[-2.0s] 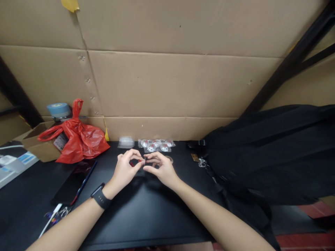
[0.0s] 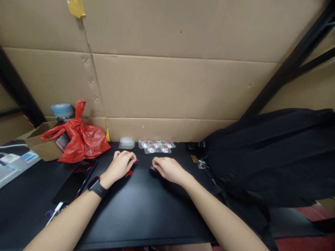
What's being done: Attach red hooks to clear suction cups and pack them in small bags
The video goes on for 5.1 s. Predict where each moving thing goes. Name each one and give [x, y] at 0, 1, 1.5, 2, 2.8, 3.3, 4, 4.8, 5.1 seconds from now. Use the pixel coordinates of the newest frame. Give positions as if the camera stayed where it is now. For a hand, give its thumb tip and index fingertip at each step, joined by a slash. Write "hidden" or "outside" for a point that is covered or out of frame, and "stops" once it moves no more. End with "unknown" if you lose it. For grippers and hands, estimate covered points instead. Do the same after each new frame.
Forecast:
small red hook: hidden [154, 169] hidden hidden hidden hidden hidden [153, 164] [155, 162]
clear suction cup: hidden [168, 160] [147, 162] [146, 164] [147, 165] [144, 172] [146, 164] [148, 165] [150, 162]
small red hook: [137, 160] [140, 159] [144, 162] [145, 163] [145, 165] [145, 168] [144, 163] [145, 165] [147, 163]
left hand: [135, 159]/[135, 162] [139, 159]/[138, 161] [145, 162]/[145, 165] [144, 162]/[145, 164] [143, 163]/[145, 163] [146, 168]/[146, 170] [141, 163]/[142, 164] [147, 166]/[147, 167] [130, 156]/[131, 154]
right hand: [157, 166]/[155, 169] [168, 165]/[165, 158] [146, 170]/[147, 159] [145, 173]/[148, 160] [149, 165]/[148, 168] [149, 167]/[148, 169] [152, 163]/[152, 167] [147, 172]/[145, 161] [149, 169]/[148, 158]

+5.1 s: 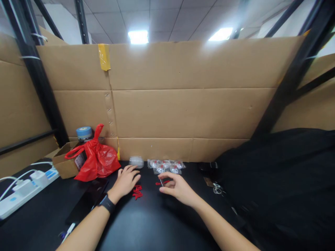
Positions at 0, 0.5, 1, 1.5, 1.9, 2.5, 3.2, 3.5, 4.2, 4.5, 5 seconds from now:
clear suction cup: [162, 183] [165, 181] [168, 175] [173, 189] [168, 189] [161, 188] [157, 181] [157, 179] [156, 181] stops
small red hook: [166, 183] [168, 182] [173, 176] [174, 187] [169, 188] [162, 187] [158, 180] [157, 179] hidden hidden hidden
clear suction cup: [161, 183] [164, 182] [167, 176] [172, 190] [167, 190] [160, 189] [156, 181] [156, 180] [155, 181] stops
small red hook: [158, 184] [160, 183] [165, 177] hidden hidden hidden hidden hidden hidden hidden hidden
left hand: [140, 176]/[141, 174] [132, 171]/[136, 166] [155, 190]/[153, 190] [159, 209]/[164, 199] [159, 210]/[165, 200] [158, 212]/[165, 204] [157, 211]/[165, 208] [153, 198]/[156, 197] [147, 183]/[149, 180] [147, 182]/[149, 179] [150, 184]/[151, 183]
right hand: [160, 191]/[158, 179] [162, 187]/[161, 176] [166, 183]/[165, 173] [171, 199]/[168, 185] [167, 198]/[165, 189] [166, 191]/[161, 183] [162, 185]/[161, 182] [162, 200]/[161, 189] [165, 182]/[165, 181] [162, 191]/[157, 185] [162, 185]/[157, 178]

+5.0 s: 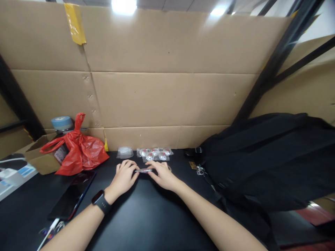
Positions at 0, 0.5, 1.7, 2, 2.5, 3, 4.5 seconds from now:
clear suction cup: [144, 170] [142, 173] [139, 162] stops
clear suction cup: [143, 170] [142, 174] [138, 163] [140, 161] stops
small clear plastic bag: [144, 170] [142, 173] [138, 162] [139, 160] stops
clear suction cup: hidden hidden hidden hidden [164, 170] [162, 169] [146, 170]
small red hook: hidden hidden hidden hidden hidden [127, 178] [140, 173]
left hand: [138, 172]/[139, 171] [136, 170]/[135, 174] [140, 173]/[142, 164] [135, 165]/[137, 160] [130, 180]/[129, 181] [127, 179]/[128, 179] [141, 174]/[139, 169]
right hand: [149, 172]/[145, 166] [151, 175]/[149, 170] [156, 169]/[154, 170] [160, 175]/[158, 168] [165, 175]/[161, 168] [163, 174]/[160, 166] [149, 179]/[145, 167]

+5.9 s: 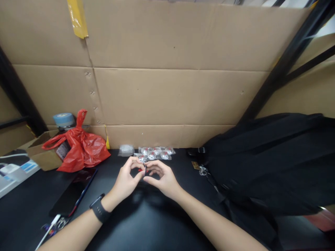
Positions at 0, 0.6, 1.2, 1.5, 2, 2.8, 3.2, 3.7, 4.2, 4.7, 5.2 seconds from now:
clear suction cup: [145, 171] [145, 175] [144, 181] [148, 185] stops
small red hook: [141, 170] [148, 174] [148, 179] [150, 180] [151, 179] [151, 179] [151, 179] [151, 179] [151, 179] hidden hidden
clear suction cup: hidden hidden hidden hidden [165, 169] [162, 169] [160, 170] [159, 170] [155, 169] [146, 171] [146, 171]
small red hook: hidden hidden hidden hidden [126, 181] [132, 172] [133, 172] [135, 171] [137, 171] [144, 171] [144, 171]
left hand: [144, 171]/[140, 165] [141, 166]/[141, 168] [146, 188]/[149, 178] [128, 177]/[126, 176] [126, 184]/[125, 181] [131, 174]/[128, 174] [132, 172]/[130, 173] [136, 171]/[133, 173] [139, 172]/[136, 173] [144, 172]/[142, 164] [144, 172]/[141, 166]
right hand: [144, 180]/[147, 168] [150, 176]/[150, 179] [150, 178]/[150, 181] [151, 180]/[152, 183] [164, 174]/[162, 168] [161, 175]/[160, 165] [159, 177]/[157, 166] [158, 178]/[157, 167] [155, 177]/[154, 168] [146, 180]/[146, 168] [144, 181]/[147, 168]

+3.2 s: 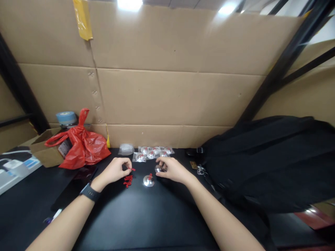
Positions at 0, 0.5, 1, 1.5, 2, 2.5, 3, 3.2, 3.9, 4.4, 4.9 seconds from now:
clear suction cup: [149, 181] [149, 181] [149, 181] [149, 181] [149, 181] [149, 181] [149, 181] [149, 181] [147, 170] stops
small red hook: [150, 176] [150, 176] [150, 176] hidden hidden hidden hidden hidden [151, 168] stops
clear suction cup: [159, 168] [158, 169] [155, 168] [146, 168] [145, 168] [146, 169] [145, 173] [144, 177] [145, 170] stops
small red hook: [133, 170] [135, 169] [137, 169] [143, 169] [143, 169] [145, 169] [147, 173] [146, 172] [142, 168] stops
left hand: [132, 170]/[130, 171] [136, 169]/[133, 171] [138, 170]/[136, 170] [144, 170]/[142, 162] [144, 169]/[141, 164] [145, 170]/[140, 165] [148, 175]/[148, 163] [146, 175]/[147, 166] [143, 167]/[139, 162] [145, 169]/[140, 163] [142, 167]/[142, 164]
right hand: [157, 175]/[157, 165] [157, 176]/[156, 165] [154, 175]/[153, 166] [146, 177]/[146, 165] [144, 178]/[146, 166] [149, 168]/[147, 173] [149, 172]/[149, 175] [149, 172]/[149, 175] [150, 170]/[149, 172] [147, 168]/[148, 167] [145, 177]/[145, 165]

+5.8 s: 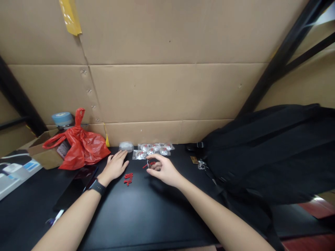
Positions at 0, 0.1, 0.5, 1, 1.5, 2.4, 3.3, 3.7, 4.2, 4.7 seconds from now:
clear suction cup: [148, 164] [148, 164] [148, 163] [151, 159] [156, 163] [155, 170] [146, 163] [144, 162] [145, 164] [145, 168]
small red hook: [152, 164] [152, 164] [152, 163] [155, 159] [160, 162] [157, 168] hidden hidden hidden hidden
clear suction cup: [147, 165] [147, 164] [147, 164] [150, 160] [154, 164] [154, 172] [146, 163] [144, 163] [145, 165] [145, 169]
small clear plastic bag: hidden hidden hidden [126, 151] [155, 175] [147, 167] [146, 170] [146, 170] [145, 165] [146, 168]
left hand: [127, 161]/[129, 153] [127, 160]/[129, 151] [127, 161]/[128, 155] [126, 154]/[128, 149] [148, 185]/[150, 185] [149, 188]/[154, 178] [146, 186]/[152, 180] [139, 175]/[143, 168] [139, 169]/[139, 172] [142, 168]/[144, 169]
right hand: [148, 172]/[146, 160] [148, 172]/[146, 160] [148, 172]/[146, 160] [151, 167]/[149, 156] [157, 170]/[153, 161] [156, 177]/[155, 173] [148, 165]/[146, 163] [156, 167]/[149, 164] [152, 165]/[152, 168] [149, 173]/[146, 168]

